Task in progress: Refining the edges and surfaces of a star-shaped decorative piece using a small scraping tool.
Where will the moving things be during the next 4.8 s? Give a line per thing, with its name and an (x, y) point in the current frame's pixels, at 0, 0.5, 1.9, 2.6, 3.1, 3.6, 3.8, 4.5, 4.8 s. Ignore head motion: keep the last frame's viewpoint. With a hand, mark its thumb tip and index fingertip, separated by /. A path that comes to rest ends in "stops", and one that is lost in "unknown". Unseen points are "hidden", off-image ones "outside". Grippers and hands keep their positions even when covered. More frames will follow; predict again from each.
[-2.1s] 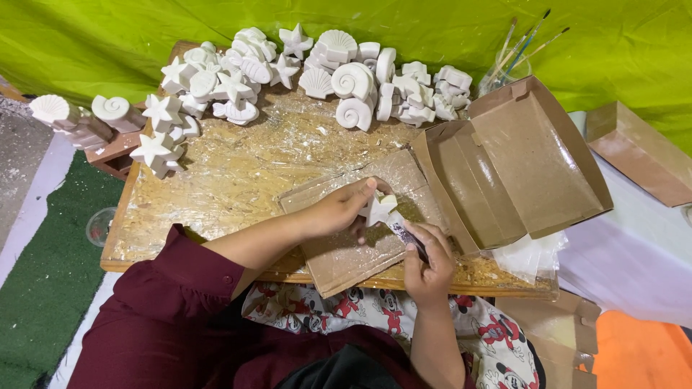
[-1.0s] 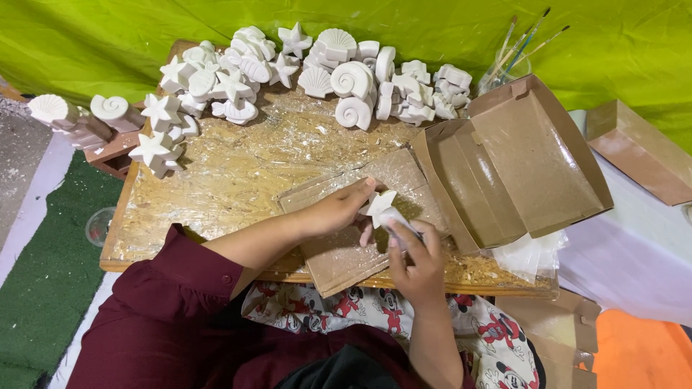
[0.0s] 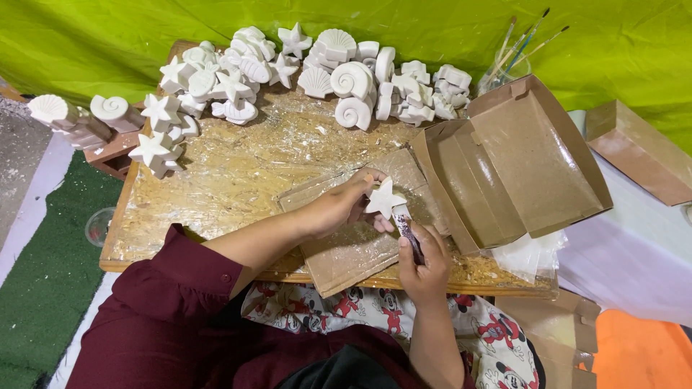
small white and purple scraping tool: (408, 230) (411, 232) (421, 230) (405, 234) (404, 235) (402, 237) (402, 237) (409, 237) (422, 236)
left hand: (366, 178)/(385, 185) (366, 186)/(385, 187) (369, 183)/(387, 181) (365, 181)/(386, 183) (373, 189)/(391, 188) (381, 196)/(395, 191) (382, 200)/(396, 193) (383, 204)/(393, 198) (373, 186)/(386, 190)
right hand: (406, 241)/(404, 228) (410, 242)/(405, 241) (420, 241)/(416, 238) (401, 243)/(398, 235) (400, 243)/(395, 233) (399, 244)/(394, 235) (398, 245)/(394, 235) (408, 245)/(403, 244) (421, 246)/(417, 245)

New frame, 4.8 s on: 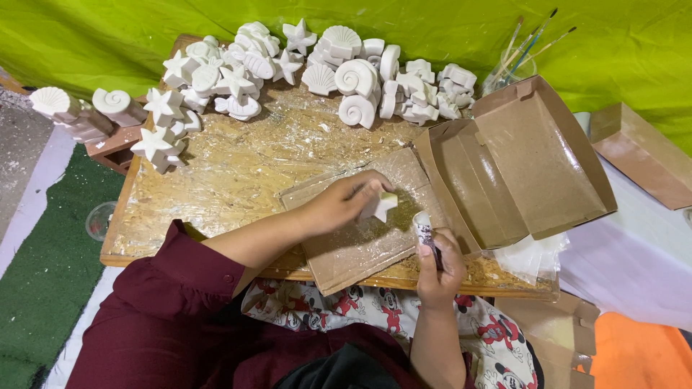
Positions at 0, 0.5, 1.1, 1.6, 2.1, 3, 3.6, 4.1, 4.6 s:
white plaster star: (381, 203) (383, 184) (382, 182) (384, 190) (386, 202) (384, 203) (381, 199) (384, 206) (383, 205)
small white and purple scraping tool: (426, 236) (432, 230) (416, 231) (412, 231) (408, 237) (424, 235) (411, 238) stops
left hand: (378, 184)/(391, 188) (381, 195)/(380, 179) (381, 188)/(389, 172) (382, 198)/(393, 187) (389, 212)/(398, 198) (385, 219)/(390, 202) (386, 214)/(387, 192) (388, 222)/(384, 204) (387, 223)/(381, 204)
right hand: (424, 245)/(420, 245) (428, 247)/(434, 239) (414, 241)/(415, 235) (408, 242)/(412, 232) (406, 250)/(405, 241) (422, 249)/(426, 245) (409, 250)/(410, 244) stops

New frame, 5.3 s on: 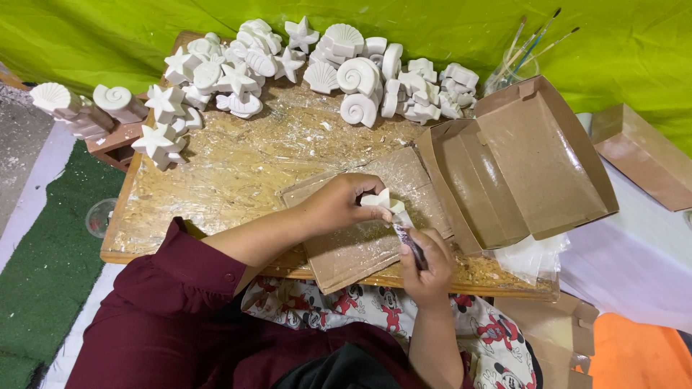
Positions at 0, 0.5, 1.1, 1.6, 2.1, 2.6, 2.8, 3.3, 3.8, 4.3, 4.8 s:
white plaster star: (384, 204) (384, 213) (391, 207) (396, 193) (394, 188) (394, 197) (391, 200) stops
small white and purple scraping tool: (407, 237) (403, 234) (393, 232) (394, 229) (425, 226) (426, 227) (423, 238) (397, 247) (399, 247) (424, 233) (409, 219)
left hand: (389, 218)/(379, 206) (393, 194)/(380, 206) (385, 195)/(383, 200) (380, 186)/(383, 181) (382, 188)/(396, 165) (388, 208)/(400, 182) (386, 204)/(398, 185) (369, 182)/(385, 176) (385, 202)/(399, 182) (367, 182)/(392, 178) (367, 177)/(398, 181)
right hand: (406, 248)/(404, 240) (399, 243)/(399, 228) (389, 242)/(384, 227) (395, 244)/(389, 228) (419, 240)/(417, 230) (421, 240)/(419, 234) (407, 250)/(440, 220) (387, 253)/(395, 229) (389, 255)/(396, 229) (411, 246)/(429, 220) (404, 235)/(402, 214)

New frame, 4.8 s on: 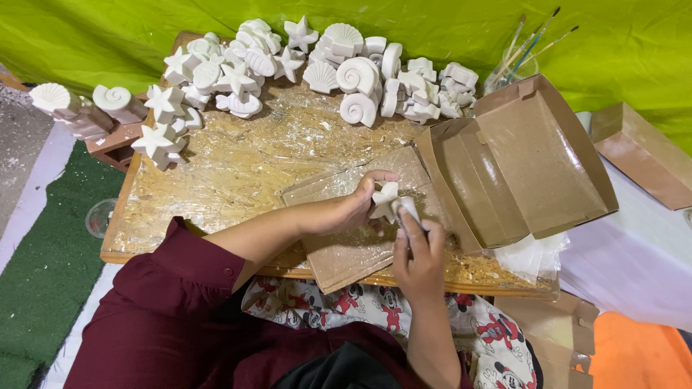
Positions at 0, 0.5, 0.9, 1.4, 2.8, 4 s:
white plaster star: (386, 202) (388, 210) (384, 217) (387, 214) (385, 214) (388, 206)
small white and purple scraping tool: (408, 219) (407, 219) (403, 221) (403, 220) (402, 224) (393, 224)
left hand: (366, 177)/(397, 181) (365, 185)/(398, 197) (374, 186)/(404, 202) (373, 179)/(406, 200) (362, 171)/(398, 201) (361, 164)/(405, 197)
right hand: (403, 235)/(401, 214) (403, 237)/(401, 213) (397, 240)/(391, 222) (397, 237)/(390, 220) (394, 240)/(386, 222) (386, 241)/(380, 226)

